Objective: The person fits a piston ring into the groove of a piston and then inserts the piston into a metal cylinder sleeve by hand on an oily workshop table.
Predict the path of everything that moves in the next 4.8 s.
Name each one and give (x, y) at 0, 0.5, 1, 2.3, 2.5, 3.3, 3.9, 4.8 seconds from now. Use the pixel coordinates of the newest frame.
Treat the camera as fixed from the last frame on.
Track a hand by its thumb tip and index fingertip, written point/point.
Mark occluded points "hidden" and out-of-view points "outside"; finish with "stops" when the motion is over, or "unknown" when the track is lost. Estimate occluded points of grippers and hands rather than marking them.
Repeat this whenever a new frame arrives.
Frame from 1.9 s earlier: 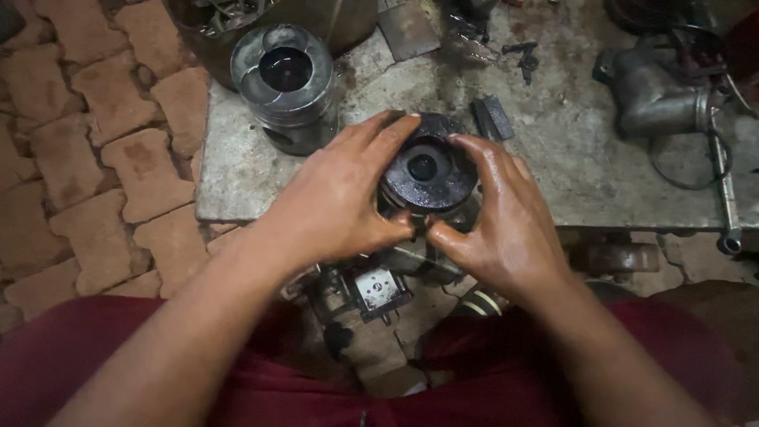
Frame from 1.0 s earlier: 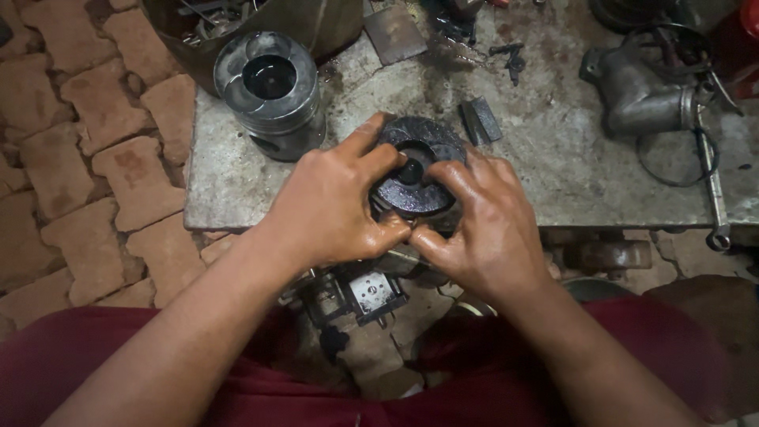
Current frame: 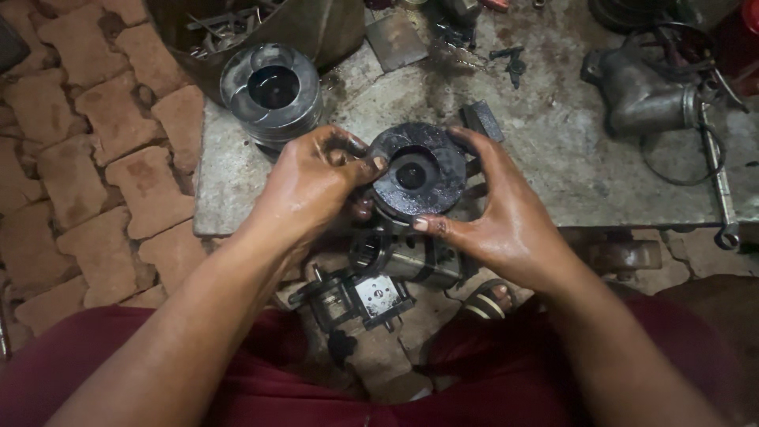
left hand: (381, 159)/(371, 158) (394, 198)/(364, 146) (408, 229)/(408, 145) (393, 228)/(389, 180) (393, 227)/(391, 179) (396, 222)/(398, 170) (395, 228)/(388, 136) (395, 232)/(381, 133)
right hand: (418, 236)/(461, 134) (409, 232)/(454, 129) (423, 230)/(433, 147) (423, 233)/(433, 172) (421, 235)/(436, 171) (425, 236)/(448, 145) (432, 241)/(456, 138) (419, 244)/(462, 143)

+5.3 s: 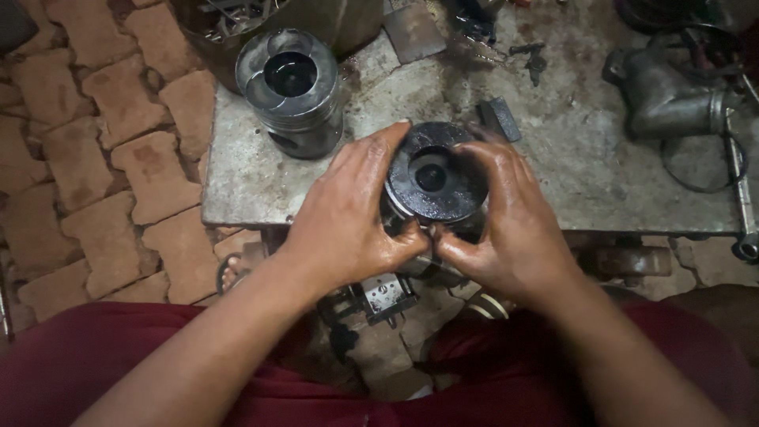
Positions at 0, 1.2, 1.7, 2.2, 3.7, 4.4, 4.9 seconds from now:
left hand: (421, 235)/(402, 124) (408, 230)/(403, 170) (407, 226)/(406, 166) (405, 231)/(409, 168) (417, 227)/(405, 137) (412, 215)/(390, 141) (396, 217)/(369, 154)
right hand: (433, 236)/(463, 145) (413, 228)/(440, 144) (414, 232)/(440, 151) (414, 227)/(445, 123) (420, 228)/(439, 124) (409, 223)/(435, 119) (411, 230)/(432, 124)

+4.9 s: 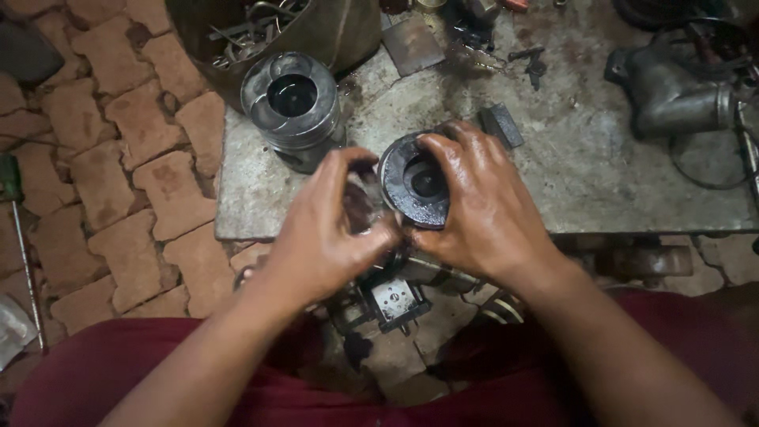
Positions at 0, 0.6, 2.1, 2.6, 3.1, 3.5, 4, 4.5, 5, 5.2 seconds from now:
left hand: (395, 224)/(368, 164) (388, 178)/(371, 145) (403, 218)/(391, 152) (402, 218)/(390, 144) (405, 222)/(394, 135) (411, 223)/(388, 137) (399, 218)/(389, 137) (395, 220)/(391, 133) (390, 227)/(386, 134) (384, 222)/(388, 141)
right hand: (414, 236)/(430, 132) (409, 239)/(432, 133) (411, 234)/(427, 142) (412, 222)/(437, 123) (395, 224)/(427, 135) (410, 227)/(435, 144) (411, 234)/(422, 181) (402, 242)/(422, 194) (403, 251)/(420, 188) (406, 239)/(420, 198)

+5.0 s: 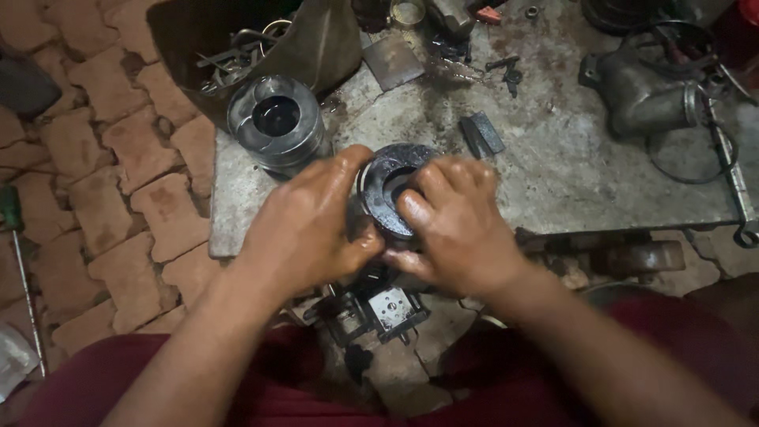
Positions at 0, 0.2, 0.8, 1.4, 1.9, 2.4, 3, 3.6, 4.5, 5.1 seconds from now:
left hand: (374, 236)/(363, 148) (369, 232)/(365, 155) (374, 237)/(368, 168) (380, 231)/(374, 165) (370, 228)/(378, 165) (364, 180)/(363, 167) (374, 159)/(377, 161) (381, 170)/(375, 157) (372, 236)/(378, 172) (383, 243)/(387, 159)
right hand: (389, 259)/(400, 197) (392, 248)/(401, 208) (394, 243)/(399, 210) (399, 245)/(403, 206) (393, 252)/(400, 213) (393, 258)/(414, 196) (385, 259)/(461, 132) (407, 150)/(414, 153) (393, 255)/(400, 217) (404, 265)/(403, 226)

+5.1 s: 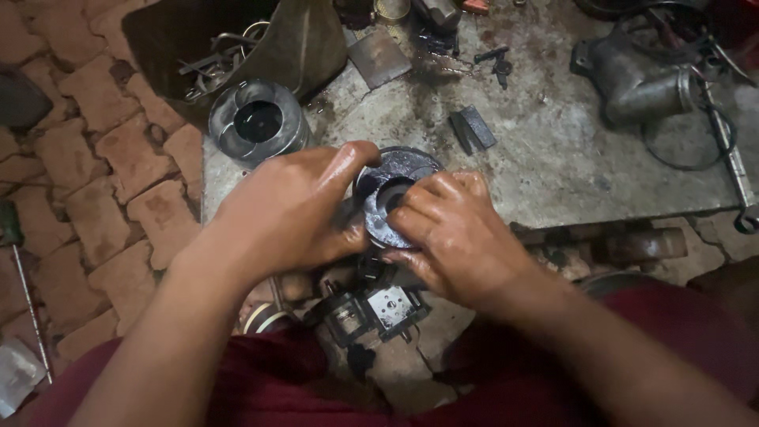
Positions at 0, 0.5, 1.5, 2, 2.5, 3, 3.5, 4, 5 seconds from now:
left hand: (372, 240)/(371, 154) (363, 233)/(369, 158) (360, 229)/(361, 157) (362, 228)/(352, 157) (364, 220)/(351, 147) (364, 227)/(362, 175) (358, 218)/(357, 163) (366, 156)/(366, 144) (392, 251)/(363, 139)
right hand: (396, 261)/(393, 221) (436, 200)/(441, 166) (388, 254)/(389, 212) (390, 252)/(391, 209) (391, 258)/(388, 220) (435, 214)/(454, 149) (385, 258)/(458, 154) (402, 245)/(476, 135) (385, 235)/(400, 134)

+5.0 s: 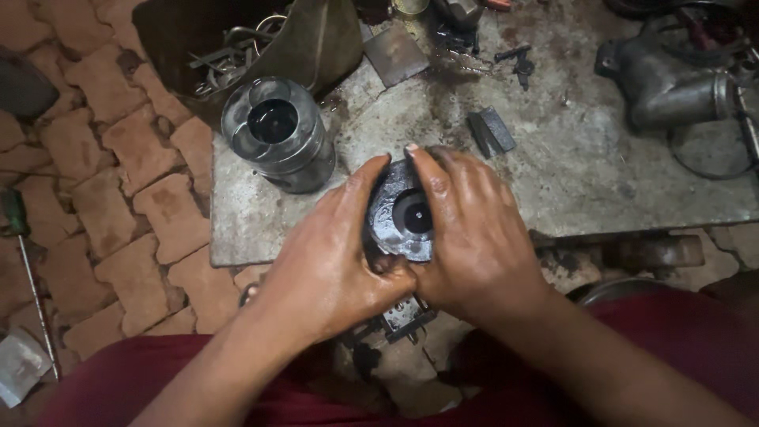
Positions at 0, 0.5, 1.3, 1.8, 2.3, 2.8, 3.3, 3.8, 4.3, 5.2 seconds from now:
left hand: (408, 269)/(380, 151) (405, 249)/(371, 154) (404, 251)/(384, 151) (397, 259)/(360, 147) (392, 249)/(371, 159) (384, 255)/(380, 163) (375, 241)/(378, 152) (374, 244)/(378, 156) (366, 176)/(357, 157) (431, 256)/(380, 131)
right hand: (400, 250)/(420, 148) (395, 238)/(410, 157) (389, 266)/(426, 158) (399, 277)/(454, 151) (394, 264)/(387, 221) (395, 268)/(393, 225) (450, 197)/(460, 190) (446, 179)/(452, 174) (447, 182)/(457, 181) (458, 171)/(449, 170)

